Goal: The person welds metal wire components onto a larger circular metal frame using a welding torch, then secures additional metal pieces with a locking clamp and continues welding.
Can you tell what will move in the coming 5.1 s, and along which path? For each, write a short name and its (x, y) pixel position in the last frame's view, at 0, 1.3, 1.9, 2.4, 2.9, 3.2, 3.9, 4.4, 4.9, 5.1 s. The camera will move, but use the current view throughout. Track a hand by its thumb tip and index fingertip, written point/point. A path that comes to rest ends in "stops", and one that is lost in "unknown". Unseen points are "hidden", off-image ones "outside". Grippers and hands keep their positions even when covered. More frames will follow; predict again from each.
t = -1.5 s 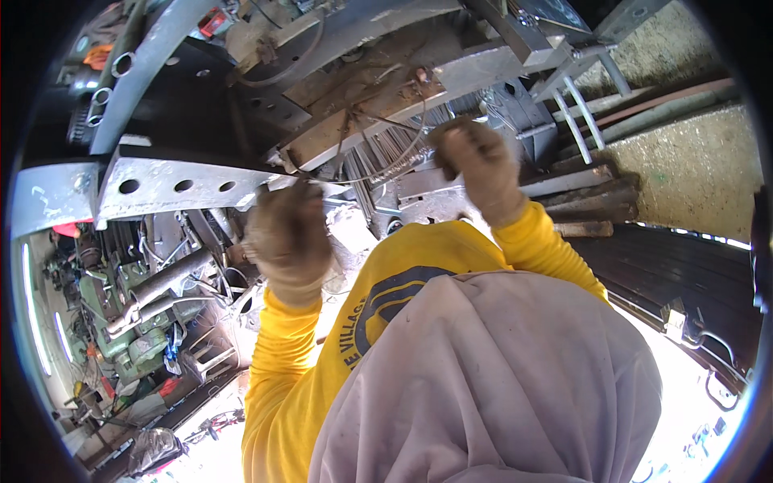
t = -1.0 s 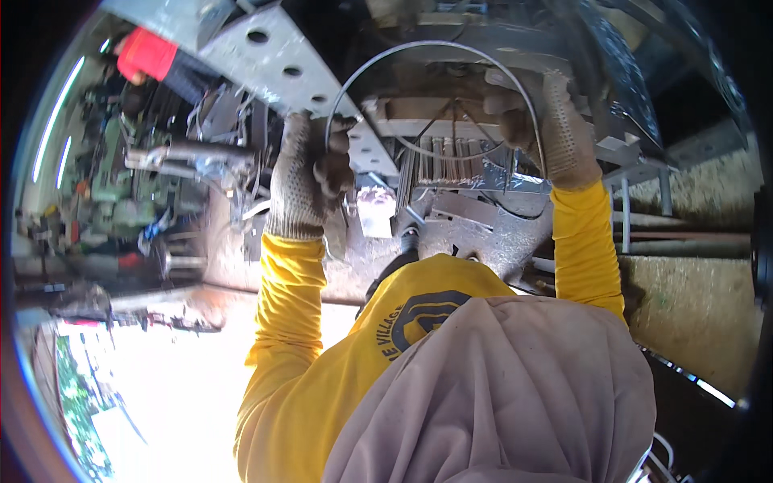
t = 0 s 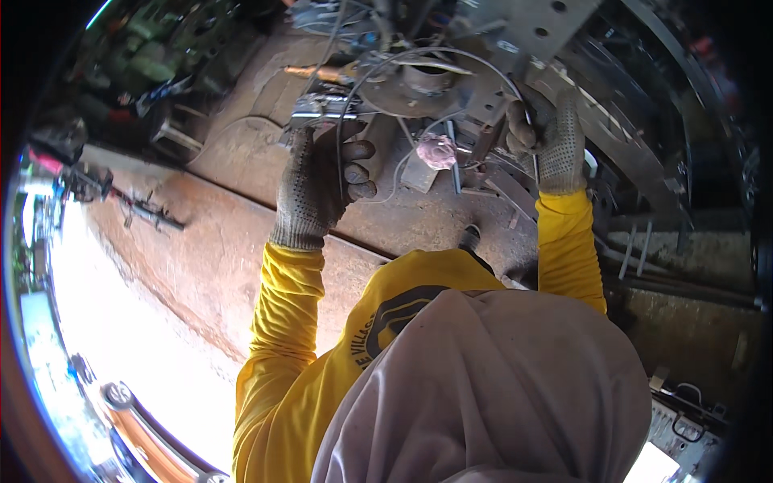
U-shaped bent metal wire: (429, 50) (193, 126) (187, 67) (223, 30) outside outside (302, 5) (314, 5) stops
left hand: (302, 126)/(360, 122) (157, 146)/(153, 136) (166, 72)/(173, 65) (211, 22)/(218, 20) outside outside outside outside/(372, 3) stops
right hand: (571, 90)/(507, 83) (215, 77)/(216, 62) (206, 32)/(219, 25) (245, 12)/(263, 5) (295, 0)/(313, 1) (289, 2)/(299, 10) (292, 17)/(299, 25) (300, 13)/(307, 22) (306, 9)/(312, 17) (314, 9)/(320, 19)

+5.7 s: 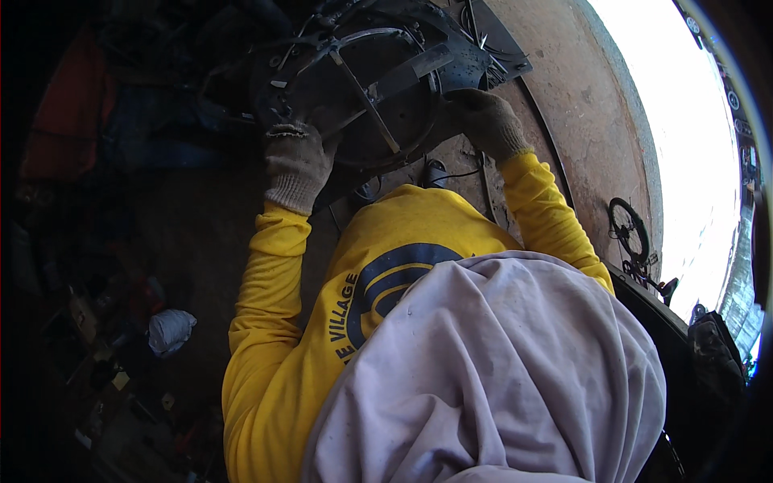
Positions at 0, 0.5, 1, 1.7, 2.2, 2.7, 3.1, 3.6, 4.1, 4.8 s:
short steel tube: (380, 93) (380, 93) (380, 93) (380, 93) (380, 93) (380, 93) (380, 93) (380, 93) (370, 97) (367, 103)
left hand: (324, 141)/(298, 123) (284, 157)/(264, 139) (292, 127)/(296, 129) (289, 140)/(292, 135) (288, 158)/(294, 143) (279, 152)/(283, 145) (280, 140)/(284, 135) (289, 130)/(293, 127) (311, 142)/(304, 129) (305, 146)/(301, 136)
right hand: (452, 106)/(451, 99) (445, 84)/(440, 77) (451, 86)/(445, 79) (448, 85)/(442, 82) (446, 85)/(443, 87) (446, 92)/(443, 88) stops

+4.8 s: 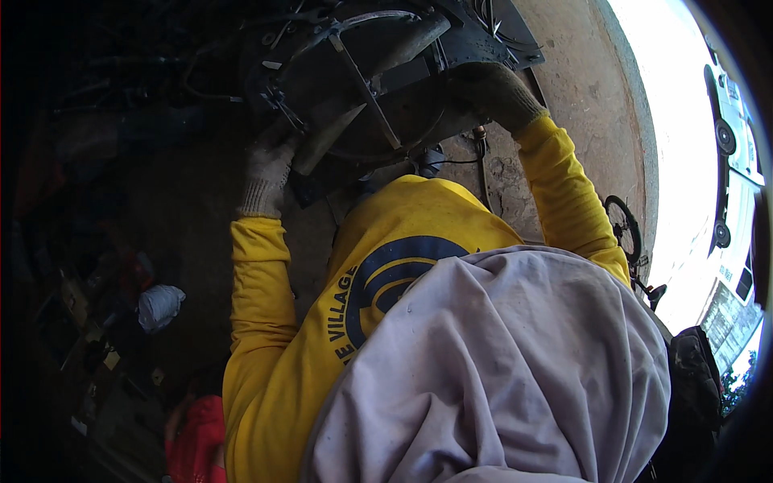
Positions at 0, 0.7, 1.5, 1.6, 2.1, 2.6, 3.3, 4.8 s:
left hand: (296, 133)/(292, 120) (309, 132)/(305, 123) (301, 134)/(306, 125) (298, 133)/(304, 124) (312, 142)/(318, 133) (312, 137)/(299, 113) (319, 144)/(306, 123) (382, 165)/(384, 148)
right hand: (451, 84)/(447, 76) (464, 90)/(455, 82) (447, 81)/(451, 81) (448, 79)/(450, 78) (447, 128)/(458, 101) (427, 150)/(441, 131) (419, 145)/(438, 124) (448, 94)/(445, 84)

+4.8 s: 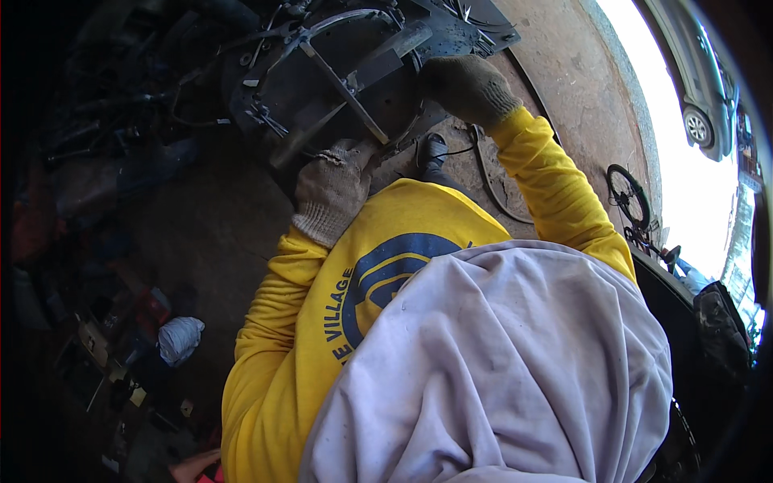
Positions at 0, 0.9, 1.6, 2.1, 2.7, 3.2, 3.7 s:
silver locking pliers: hidden hidden (456, 12) (456, 12) (456, 12) (457, 23) (457, 30)
left hand: (373, 166)/(373, 148) (376, 168)/(374, 145) (380, 160)/(378, 150) (363, 174)/(358, 167) (422, 130)/(408, 115) (412, 127)/(406, 119) (404, 138)/(402, 126)
right hand: (427, 85)/(422, 76) (426, 73)/(423, 66) (462, 33)/(458, 31) (457, 36)/(451, 32) outside outside (465, 35)/(475, 39)

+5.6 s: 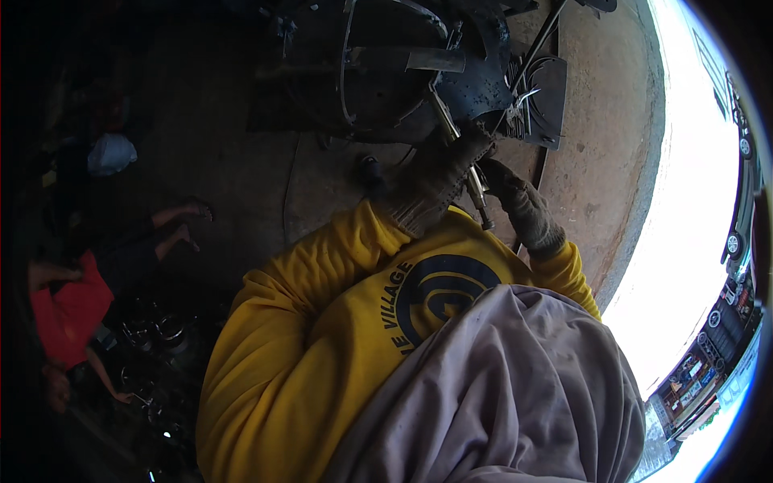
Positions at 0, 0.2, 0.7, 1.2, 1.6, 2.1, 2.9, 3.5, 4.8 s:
silver locking pliers: (460, 155) (458, 156) (442, 162) (438, 153) (438, 155) (452, 173) (459, 157) (469, 157) (420, 169)
left hand: (482, 172)/(497, 145) (474, 176)/(466, 141) (467, 175)/(464, 146) (456, 162)/(470, 165) (452, 173)/(463, 159) (451, 141)/(463, 152) (463, 172)/(482, 137) (467, 178)/(495, 143) (448, 149)/(465, 167)
right hand: (498, 184)/(480, 159) (480, 196)/(456, 177) (468, 217)/(440, 183) (459, 216)/(434, 202) (453, 201)/(449, 206) (473, 238)/(467, 215) (484, 239)/(494, 212) (493, 225)/(497, 231) (449, 223)/(431, 186)

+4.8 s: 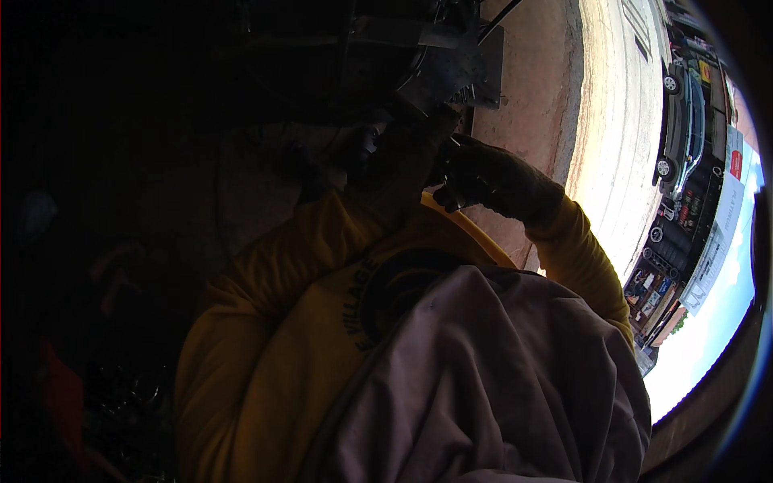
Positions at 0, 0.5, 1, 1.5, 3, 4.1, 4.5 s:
silver locking pliers: (436, 147) (442, 132) (437, 128) (442, 139) (436, 141) stops
silver locking clamp: hidden hidden hidden hidden hidden (478, 72) (484, 159)
left hand: (451, 124)/(457, 139) (454, 112)/(462, 142) (459, 140)/(453, 123) (427, 116)/(437, 135) (270, 186)/(260, 135) (274, 165)/(268, 138) (244, 146)/(245, 124)
right hand: (454, 196)/(428, 162) (456, 170)/(437, 168) (444, 178)/(437, 174) (478, 137)/(461, 126) (423, 181)/(417, 183) (455, 81)/(459, 81) (471, 161)/(469, 152)

